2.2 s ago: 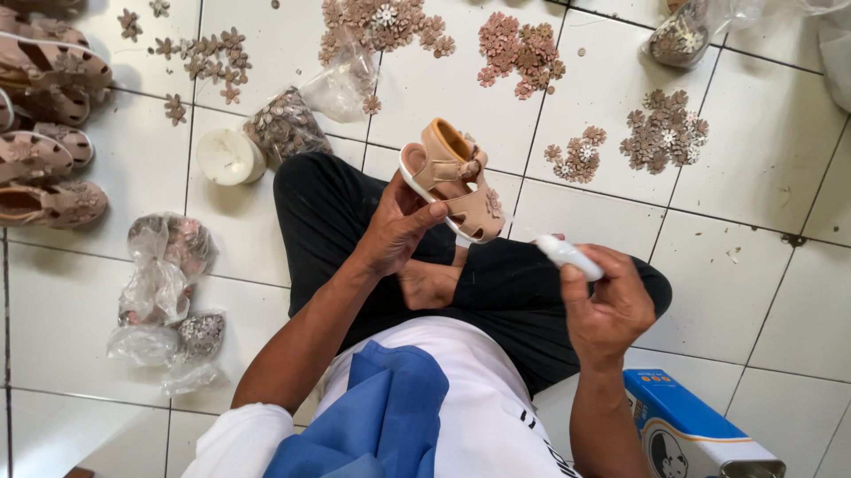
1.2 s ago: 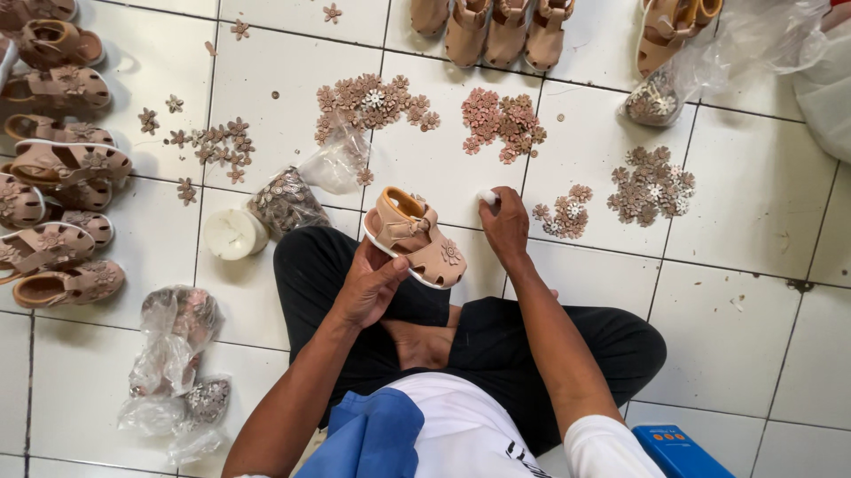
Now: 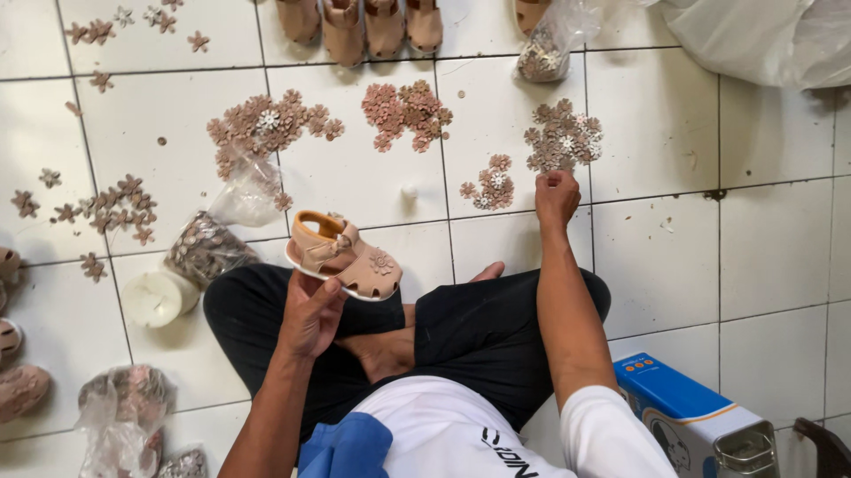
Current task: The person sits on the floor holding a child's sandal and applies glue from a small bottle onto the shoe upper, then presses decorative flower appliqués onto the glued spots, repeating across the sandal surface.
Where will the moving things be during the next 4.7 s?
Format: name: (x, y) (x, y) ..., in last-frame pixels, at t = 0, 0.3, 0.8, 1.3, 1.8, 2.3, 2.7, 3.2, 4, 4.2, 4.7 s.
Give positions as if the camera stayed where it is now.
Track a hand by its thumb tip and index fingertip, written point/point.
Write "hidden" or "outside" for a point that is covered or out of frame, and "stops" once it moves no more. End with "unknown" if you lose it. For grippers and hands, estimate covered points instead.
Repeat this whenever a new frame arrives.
tan child's sandal with flowers: (343, 258) (337, 257) (352, 249) (405, 222) (416, 234) (406, 251) (406, 251) (426, 255) (448, 304) (448, 301) (444, 291)
taupe flower appliqué: hidden hidden (533, 134) (533, 170) (447, 268) (443, 278) (442, 278) (421, 300) (425, 342) (421, 338) (419, 326)
left hand: (335, 279)/(329, 244) (329, 281)/(322, 248) (345, 269)/(336, 236) (400, 243)/(387, 208) (419, 266)/(392, 205) (414, 284)/(384, 221) (412, 284)/(385, 223) (401, 268)/(417, 230) (427, 294)/(455, 252) (429, 299)/(461, 258) (429, 282)/(453, 255)
right hand: (538, 166)/(548, 167) (542, 151)/(552, 144) (521, 129)/(527, 127) (538, 172)/(539, 163) (460, 273)/(463, 268) (454, 279)/(459, 280) (453, 278)/(458, 279) (505, 278)/(506, 265) (434, 339)/(440, 335) (430, 334)/(437, 337) (423, 323)/(435, 324)

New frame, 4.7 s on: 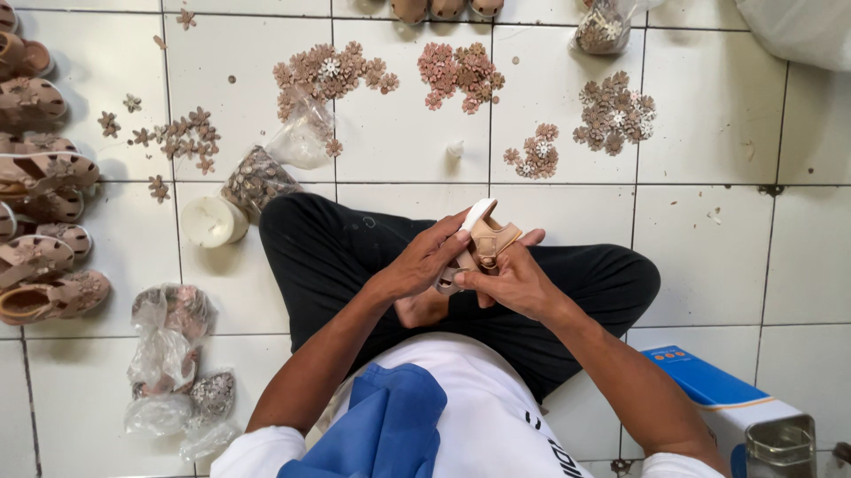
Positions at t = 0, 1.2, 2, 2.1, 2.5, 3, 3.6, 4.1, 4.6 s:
tan child's sandal with flowers: (479, 244) (412, 184) (436, 182) (435, 183) (435, 183) (439, 183) stops
small white glue bottle: (453, 153) (482, 167) (515, 249) (514, 249) (507, 248) (505, 250) (523, 255) (515, 247) (514, 248)
taupe flower appliqué: (451, 276) (391, 208) (412, 215) (413, 215) (413, 214) (415, 215) stops
left hand: (467, 230)/(491, 213) (385, 172)/(431, 169) (405, 174)/(447, 171) (404, 175)/(447, 173) (404, 177)/(443, 174) (406, 178)/(444, 176) (409, 181)/(444, 180) stops
right hand: (455, 274)/(465, 278) (474, 177)/(482, 169) (528, 252)/(541, 234) (526, 251)/(540, 234) (522, 250)/(534, 236) (521, 253)/(532, 238) (539, 257)/(554, 244) (532, 251)/(543, 234) (528, 255)/(539, 237)

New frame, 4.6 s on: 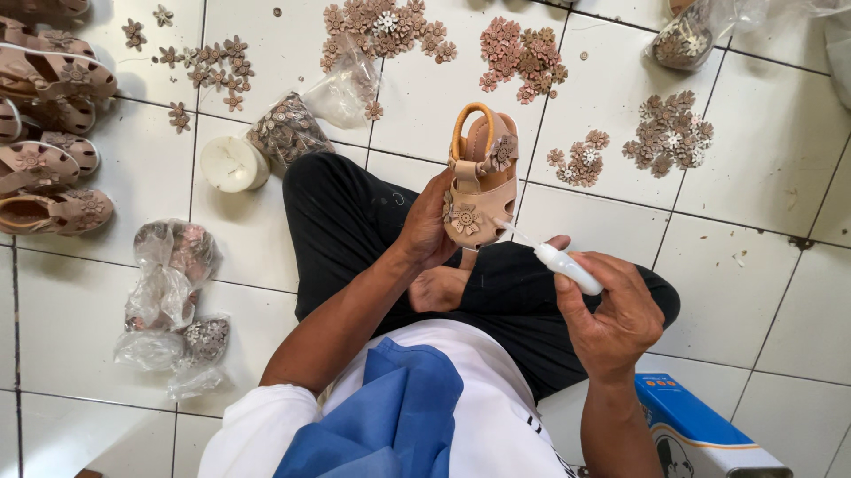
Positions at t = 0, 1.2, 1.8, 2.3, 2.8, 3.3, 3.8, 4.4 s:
tan child's sandal with flowers: (480, 178) (404, 169) (420, 164) (447, 158) (494, 160) (500, 167) (499, 173) (498, 178)
small white glue bottle: (568, 268) (523, 142) (515, 143) stops
taupe flower appliqué: (448, 207) hidden hidden hidden (464, 190) (468, 199) (466, 203) (467, 207)
pinkish-brown flower appliqué: hidden hidden (547, 79) (581, 116) (533, 200) (512, 213) stops
left hand: (449, 168)/(484, 171) (381, 164)/(412, 159) (397, 155)/(431, 155) (427, 150)/(460, 153) (466, 148)/(508, 157) (467, 153)/(501, 154) (465, 155)/(502, 157) (466, 157)/(505, 160)
right hand: (563, 269)/(580, 254) (513, 151)/(523, 137) (549, 84)/(551, 74) (588, 123)/(579, 117) (544, 209)/(537, 212) (529, 216)/(526, 224) (523, 216)/(522, 224) (519, 218)/(522, 226)

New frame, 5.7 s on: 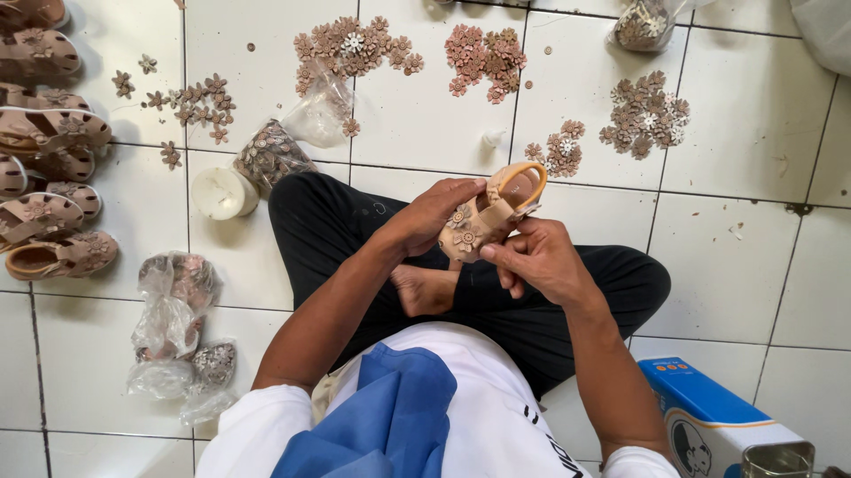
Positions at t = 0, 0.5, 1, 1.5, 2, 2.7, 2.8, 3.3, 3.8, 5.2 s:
tan child's sandal with flowers: (491, 212) (518, 202) (521, 207) (508, 216) (484, 224) (473, 205) (466, 199) (496, 211) (713, 258) (715, 258)
taupe flower appliqué: (459, 216) (481, 198) (476, 206) (471, 214) (448, 230) (444, 219) (440, 214) hidden hidden hidden
pinkish-brown flower appliqué: (484, 248) hidden hidden hidden (470, 259) (475, 238) (471, 230) hidden hidden hidden
left hand: (479, 179)/(502, 198) (463, 229)/(472, 209) (485, 244)/(486, 223) (464, 202)/(459, 198) (463, 181)/(498, 205) (446, 168)/(492, 188) (438, 163)/(487, 183) (467, 185)/(484, 180) (421, 178)/(432, 178) (410, 204)/(430, 205)
right hand: (486, 249)/(487, 249) (502, 233)/(490, 236) (506, 239)/(496, 241) (497, 245)/(493, 251) (478, 258)/(473, 266) (501, 244)/(491, 219) (521, 224)/(512, 200) (500, 219)/(508, 208) (712, 240)/(707, 254) outside

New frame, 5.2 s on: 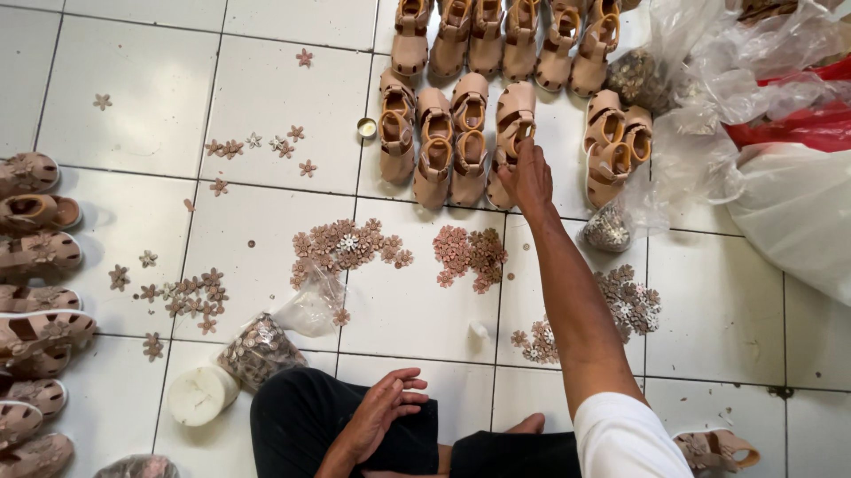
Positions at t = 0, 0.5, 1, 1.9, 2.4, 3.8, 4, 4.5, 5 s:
small white glue bottle: (479, 332) (479, 332) (479, 332) (479, 332) (492, 337) outside (526, 474) outside outside
plain tan child's sandal: (516, 117) (417, 256) (358, 319) (374, 374) (400, 369) (436, 414) (438, 408) (433, 381) (436, 382)
plain tan child's sandal: (505, 177) (446, 359) (378, 413) stops
left hand: (398, 379)/(418, 373) (373, 306)/(396, 287) (315, 310)/(360, 296) (337, 349)/(400, 354) (367, 339)/(424, 342) (405, 370)/(467, 389) (402, 366)/(461, 382) (390, 352)/(445, 354) (392, 354)/(443, 348)
right hand: (496, 161)/(517, 135) (443, 321)/(452, 291) (408, 353)/(428, 295) (466, 344)/(490, 326) (478, 318)/(493, 311) (556, 456)/(550, 427) (540, 449)/(535, 421) outside outside

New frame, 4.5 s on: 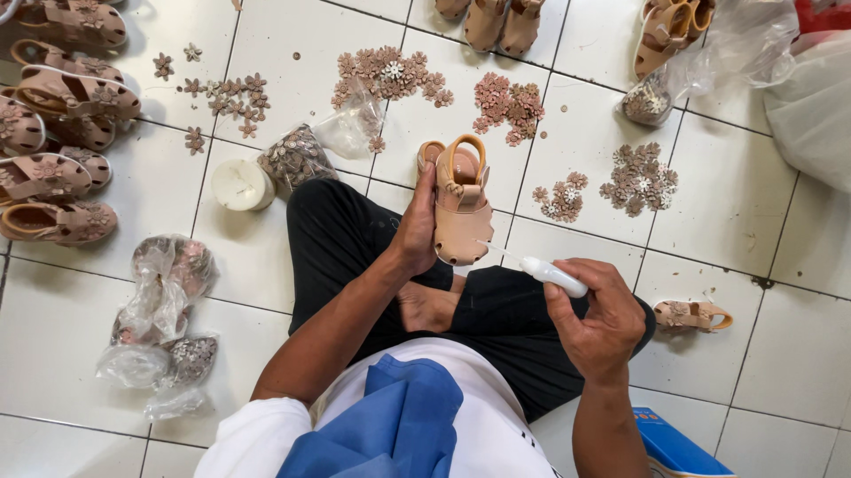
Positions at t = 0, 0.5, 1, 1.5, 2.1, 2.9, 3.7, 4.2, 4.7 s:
small white glue bottle: (553, 276) (542, 276) (541, 276) (541, 277) (551, 279) (542, 274) (579, 228) (500, 171) (495, 169)
plain tan child's sandal: (461, 202) (464, 202) (466, 204) (467, 205) (466, 203) (468, 204) (437, 200) stops
left hand: (427, 166)/(476, 180) (428, 167)/(475, 174) (432, 169)/(479, 178) (434, 171)/(478, 178) (433, 169)/(478, 179) (434, 170)/(480, 180) (399, 166)/(458, 185) (392, 166)/(448, 183) (397, 165)/(451, 184)
right hand: (552, 280)/(564, 265) (541, 279)/(555, 265) (539, 280)/(554, 266) (542, 281)/(555, 266) (551, 282)/(565, 267) (542, 280)/(555, 266) (571, 239)/(576, 228) (482, 176)/(492, 171) (532, 198)/(539, 194)

